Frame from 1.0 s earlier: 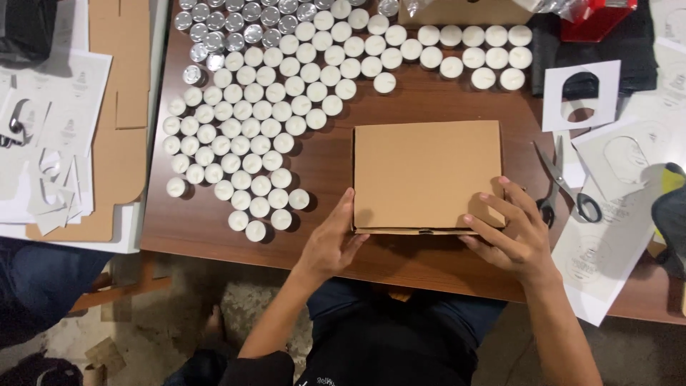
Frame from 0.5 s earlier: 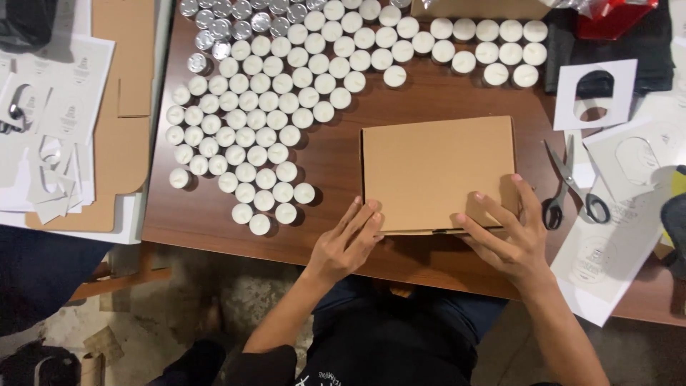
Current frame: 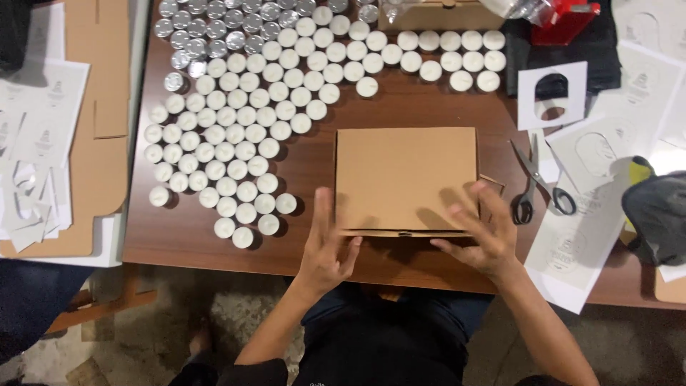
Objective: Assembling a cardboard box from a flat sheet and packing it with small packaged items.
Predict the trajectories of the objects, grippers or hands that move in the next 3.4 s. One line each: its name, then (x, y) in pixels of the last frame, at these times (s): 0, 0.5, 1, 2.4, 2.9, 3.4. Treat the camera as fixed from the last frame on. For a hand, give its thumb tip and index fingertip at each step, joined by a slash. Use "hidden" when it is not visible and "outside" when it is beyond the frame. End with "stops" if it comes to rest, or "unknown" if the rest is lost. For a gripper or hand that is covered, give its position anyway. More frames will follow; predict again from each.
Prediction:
brown cardboard box with plain lid: (406, 181) (411, 178) (410, 180) (406, 162) (403, 136) (401, 136)
left hand: (361, 238)/(370, 218) (360, 231)/(345, 192) (361, 231)/(359, 211) (375, 214)/(360, 159) (362, 192)/(363, 159) (350, 189)/(348, 159)
right hand: (432, 242)/(435, 217) (433, 234)/(462, 184) (433, 232)/(449, 203) (427, 218)/(449, 165) (425, 194)/(445, 150) (431, 190)/(447, 151)

